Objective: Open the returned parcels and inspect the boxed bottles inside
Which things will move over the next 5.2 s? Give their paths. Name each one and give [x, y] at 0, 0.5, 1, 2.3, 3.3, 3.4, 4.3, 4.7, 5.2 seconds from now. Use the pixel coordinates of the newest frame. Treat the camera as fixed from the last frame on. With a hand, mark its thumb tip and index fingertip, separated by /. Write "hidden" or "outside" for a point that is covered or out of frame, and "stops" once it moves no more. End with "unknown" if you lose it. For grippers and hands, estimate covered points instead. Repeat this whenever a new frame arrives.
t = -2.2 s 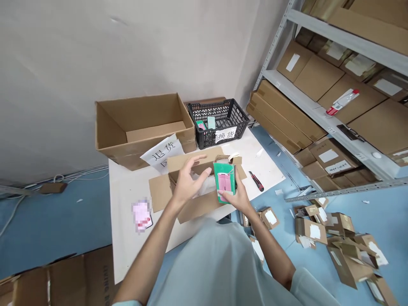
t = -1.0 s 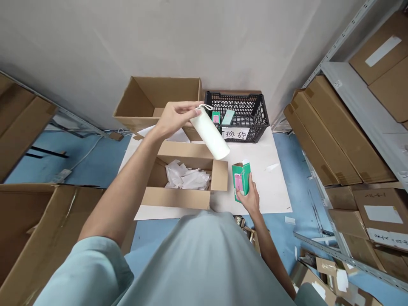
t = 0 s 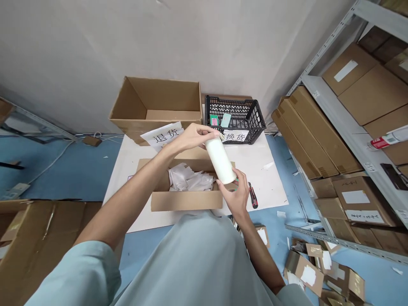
white bottle: [220, 159] [213, 165] [200, 160] [213, 167] [231, 170] [228, 166] [246, 162] [265, 170] [253, 169]
green product box with pink label: [240, 186] [240, 186] [240, 186] [240, 186] [240, 186] [240, 186] [247, 186] [251, 191] [239, 184]
left hand: [221, 134]/[220, 136] [198, 138]/[202, 139] [191, 142]/[194, 135] [206, 146]/[205, 145] [224, 154]/[221, 148] [220, 152]/[216, 147] [243, 156]/[234, 143] [263, 167]/[253, 151] [253, 171]/[245, 156]
right hand: [218, 180]/[230, 168] [225, 177]/[212, 177] [214, 177]/[211, 173] [214, 186]/[224, 175] [246, 182]/[243, 184] [243, 185]/[247, 184] [248, 198]/[254, 185] [247, 196]/[253, 182] [244, 197]/[250, 181]

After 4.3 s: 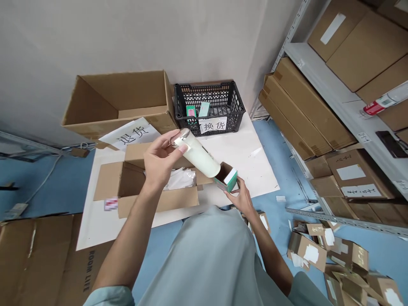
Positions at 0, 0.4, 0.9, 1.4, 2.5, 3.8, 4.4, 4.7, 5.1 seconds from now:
white bottle: [198, 154] [211, 162] [203, 161] hidden hidden hidden hidden hidden hidden
green product box with pink label: [226, 178] [230, 183] [215, 178] [206, 179] [206, 184] hidden [222, 109] stops
left hand: [189, 147]/[181, 133] [204, 158]/[194, 139] [200, 165]/[192, 147] [200, 170]/[199, 161] [196, 156]/[197, 150] [197, 108]/[196, 106] [90, 188]/[93, 188] [84, 186]/[113, 181] [121, 192]/[131, 181]
right hand: [225, 192]/[232, 176] [223, 190]/[230, 174] [217, 192]/[223, 174] [208, 196]/[216, 177] [215, 181]/[202, 184] unknown

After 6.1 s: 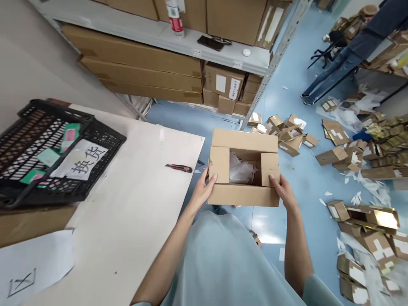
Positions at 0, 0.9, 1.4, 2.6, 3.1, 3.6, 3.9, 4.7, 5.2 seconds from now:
large brown parcel with yellow tape: hidden hidden outside outside outside outside outside outside [95, 284]
left hand: [217, 174]/[213, 162] [175, 223]/[178, 217] outside outside outside outside unknown
right hand: [270, 175]/[269, 172] [198, 195]/[197, 191] outside outside outside outside outside outside [34, 300]/[42, 288]

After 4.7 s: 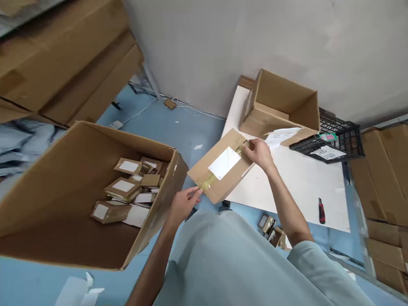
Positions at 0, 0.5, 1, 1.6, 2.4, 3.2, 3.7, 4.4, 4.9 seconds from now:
large brown parcel with yellow tape: [222, 165] [273, 174] stops
small parcel with one white face: [136, 216] [136, 216] [136, 216] [136, 216] [136, 216] [144, 215] [126, 210] [171, 169] [250, 174]
left hand: [203, 190]/[201, 188] [279, 201]/[276, 201] [240, 199]/[237, 195] [123, 239]/[134, 233] [143, 216]/[142, 220] [152, 219]/[148, 225] [119, 211]/[110, 213] [151, 189]/[160, 184] [242, 180]/[240, 176]
right hand: [242, 145]/[245, 148] [282, 155]/[279, 154] [242, 164]/[239, 159] [144, 203]/[143, 200] [146, 208]/[150, 205] [151, 211]/[156, 209] unknown

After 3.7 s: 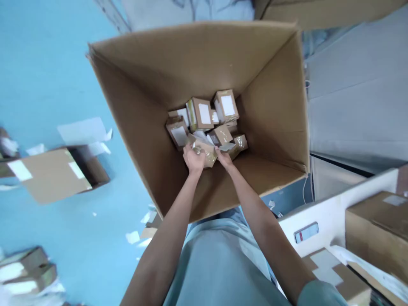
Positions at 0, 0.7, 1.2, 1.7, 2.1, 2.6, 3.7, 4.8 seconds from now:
small parcel with one white face: [203, 152] [328, 227] [313, 258] [303, 258] [307, 268] stops
small oblong parcel with yellow tape and white labels: [200, 114] [200, 114] [200, 114] [200, 114] [200, 114] [200, 114] [200, 114] [224, 139]
left hand: [201, 150]/[192, 141] [340, 270]/[316, 240] [332, 288]/[324, 271] [311, 293]/[310, 284] [319, 296]/[306, 270] [225, 216]/[219, 203] [196, 117]/[191, 105] unknown

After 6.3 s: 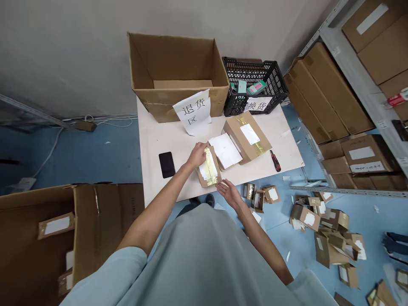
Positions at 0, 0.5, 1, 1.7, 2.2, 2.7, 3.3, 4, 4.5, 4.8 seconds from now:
large brown parcel with yellow tape: [247, 136] [247, 136] [247, 136] [247, 136] [268, 122] [272, 116] stops
small parcel with one white face: [225, 150] [225, 150] [224, 151] [231, 146] [244, 131] [249, 126] stops
small oblong parcel with yellow tape and white labels: [208, 167] [203, 165] [203, 165] [216, 154] [231, 128] [231, 133] [231, 140] [210, 164] stops
left hand: [205, 154]/[210, 143] [174, 166]/[171, 158] [189, 165]/[184, 160] [217, 157]/[211, 160] [231, 131]/[224, 131] unknown
right hand: [225, 179]/[222, 180] [217, 178]/[221, 174] [220, 167]/[231, 156] [246, 150]/[242, 145] [253, 145]/[262, 131] [257, 135]/[266, 125] [238, 134]/[235, 130] [224, 172]/[228, 159] [225, 168]/[224, 167] unknown

